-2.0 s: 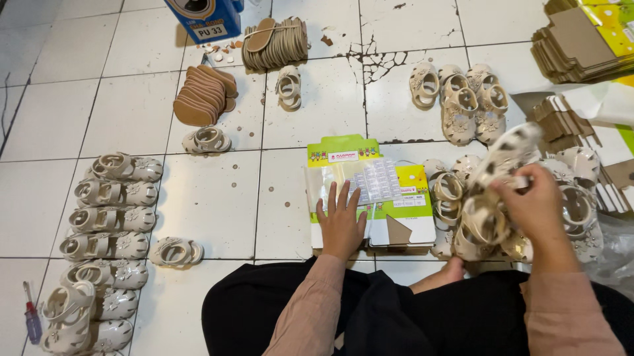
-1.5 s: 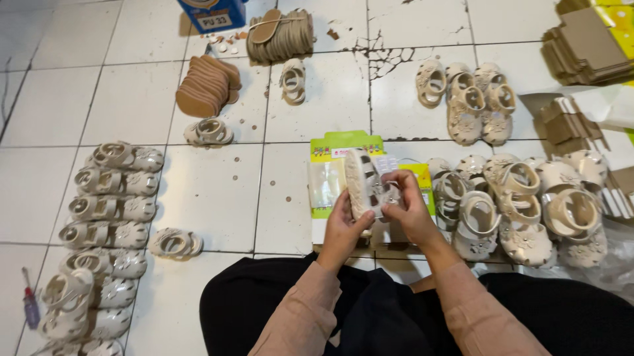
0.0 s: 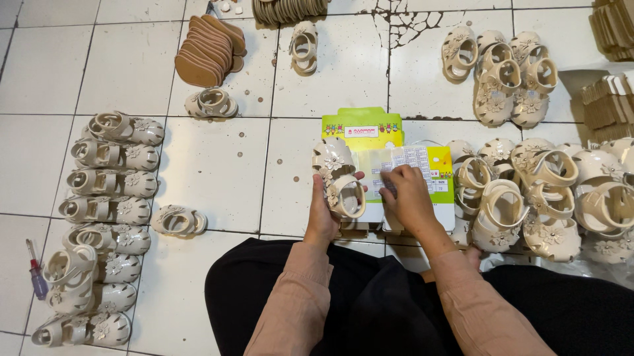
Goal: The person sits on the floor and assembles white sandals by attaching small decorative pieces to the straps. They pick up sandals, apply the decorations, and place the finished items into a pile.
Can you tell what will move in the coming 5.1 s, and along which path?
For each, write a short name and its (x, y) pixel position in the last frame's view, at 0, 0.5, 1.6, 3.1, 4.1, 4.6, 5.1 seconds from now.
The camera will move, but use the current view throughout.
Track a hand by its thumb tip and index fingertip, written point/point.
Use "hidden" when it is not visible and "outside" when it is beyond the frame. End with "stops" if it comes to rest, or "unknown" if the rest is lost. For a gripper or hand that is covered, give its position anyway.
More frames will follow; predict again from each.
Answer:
white flower sandal: (339, 178) (347, 183) (359, 190) (300, 146) (291, 100) (254, 114) (223, 109)
left hand: (313, 174)/(351, 167) (321, 175)/(364, 173) (333, 182)/(367, 183) (288, 157)/(297, 152) (353, 136)/(341, 130) (319, 139)/(303, 135) (275, 159)/(285, 145)
right hand: (381, 192)/(384, 179) (392, 181)/(389, 176) (382, 201)/(367, 192) (324, 147)/(322, 138) (302, 92)/(303, 78) (262, 105)/(265, 93) (322, 132)/(314, 118)

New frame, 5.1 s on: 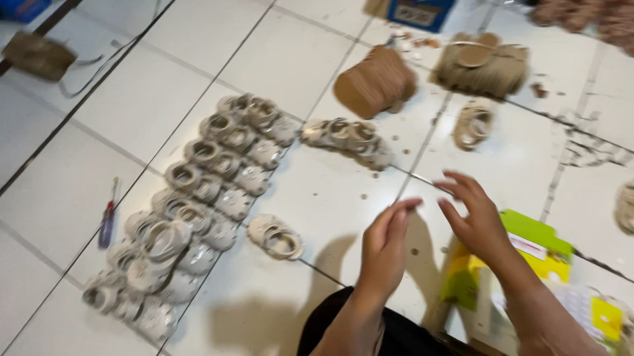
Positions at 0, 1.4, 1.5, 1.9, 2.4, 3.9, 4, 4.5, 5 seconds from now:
white flower sandal: hidden outside outside (531, 301) (488, 275) (455, 262) stops
clear sheet of small stickers: (550, 307) (550, 307) (550, 307) (550, 307) (537, 298) (531, 293) (526, 290) (518, 286) (520, 287)
left hand: (411, 220)/(422, 208) outside outside (453, 314)/(448, 278) (450, 285)/(430, 240) (425, 261)/(418, 240) (425, 260)/(417, 240) (423, 254)/(417, 239) (425, 254)/(421, 240)
right hand: (444, 204)/(440, 187) (574, 337)/(564, 322) (585, 335)/(576, 325) (511, 303)/(492, 294) (496, 285)/(495, 277) (475, 282)/(477, 272) (477, 283)/(475, 272) (472, 283)/(471, 272) (480, 286)/(473, 272)

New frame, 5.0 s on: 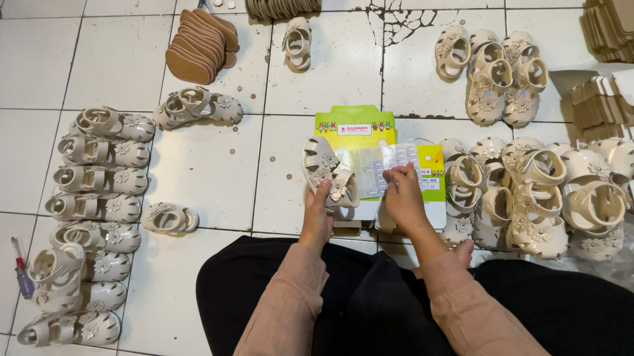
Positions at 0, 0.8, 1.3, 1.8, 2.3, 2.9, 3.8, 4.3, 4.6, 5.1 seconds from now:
left hand: (326, 180)/(329, 170) (326, 181)/(328, 170) (328, 180)/(330, 171) (328, 180)/(331, 169) (330, 181)/(331, 171) (329, 181)/(331, 171) (336, 180)/(337, 182) stops
right hand: (392, 185)/(384, 176) (388, 190)/(379, 181) (395, 189)/(384, 177) (388, 187)/(387, 175) (387, 185)/(385, 177) (386, 188)/(384, 177) (374, 182)/(403, 162) (374, 182)/(388, 171) (379, 181)/(386, 175) (380, 180)/(385, 179)

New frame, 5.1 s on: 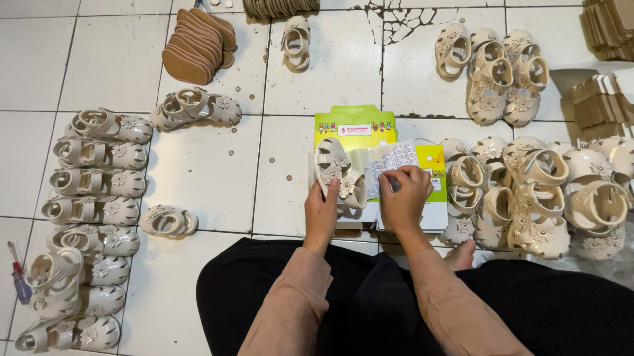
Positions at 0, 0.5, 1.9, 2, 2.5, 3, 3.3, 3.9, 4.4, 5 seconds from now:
white flower sandal: (339, 174) (329, 166) (316, 162) stops
left hand: (336, 178)/(339, 177) (305, 169)/(295, 152) (365, 175)/(370, 174) (366, 174)/(371, 173) (364, 175)/(370, 175) (366, 175)/(371, 172) (369, 181)/(371, 173) (368, 185)/(370, 170) (368, 184)/(371, 170) (366, 183)/(366, 176)

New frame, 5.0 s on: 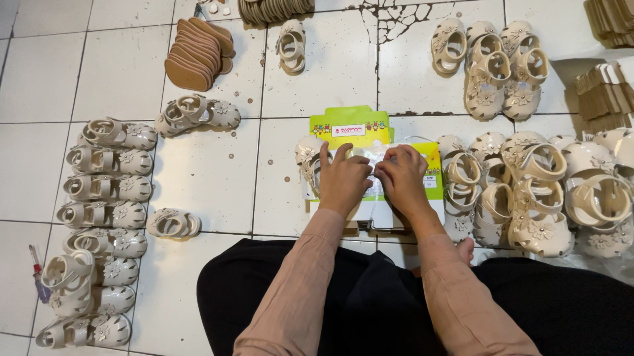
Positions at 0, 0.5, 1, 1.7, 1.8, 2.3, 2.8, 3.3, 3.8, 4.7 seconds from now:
white flower sandal: (311, 164) (311, 164) (311, 164) (322, 161) (323, 170) (322, 190) (328, 192) stops
left hand: (368, 183)/(369, 176) (365, 165)/(366, 165) (356, 189)/(351, 189) (299, 178)/(306, 169) (298, 178)/(304, 169) (296, 179)/(333, 170) (300, 181)/(337, 171) (304, 183)/(337, 169) (304, 183)/(337, 169) (302, 181)/(337, 175)
right hand: (377, 175)/(378, 170) (388, 170)/(392, 165) (368, 194)/(365, 177) (339, 189)/(342, 158) (340, 191)/(346, 161) (356, 202)/(370, 155) (369, 191)/(369, 167) (351, 206)/(344, 197) (351, 205)/(343, 196) (356, 205)/(341, 206)

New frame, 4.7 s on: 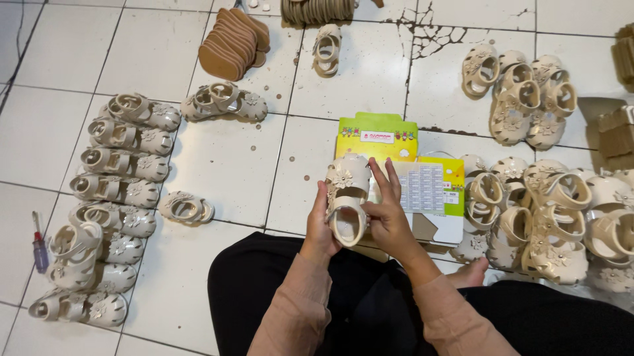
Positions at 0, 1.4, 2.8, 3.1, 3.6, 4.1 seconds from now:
white flower sandal: (348, 199) (292, 166) (207, 127) stops
left hand: (319, 183)/(353, 181) (268, 168)/(279, 152) (259, 180)/(255, 172) (260, 171)/(259, 162) (316, 171)/(322, 164) (337, 192)/(344, 186)
right hand: (370, 213)/(356, 212) (319, 196)/(322, 171) (285, 145)/(283, 136) (376, 179)/(377, 171) (461, 194)/(472, 187) (513, 189)/(539, 173)

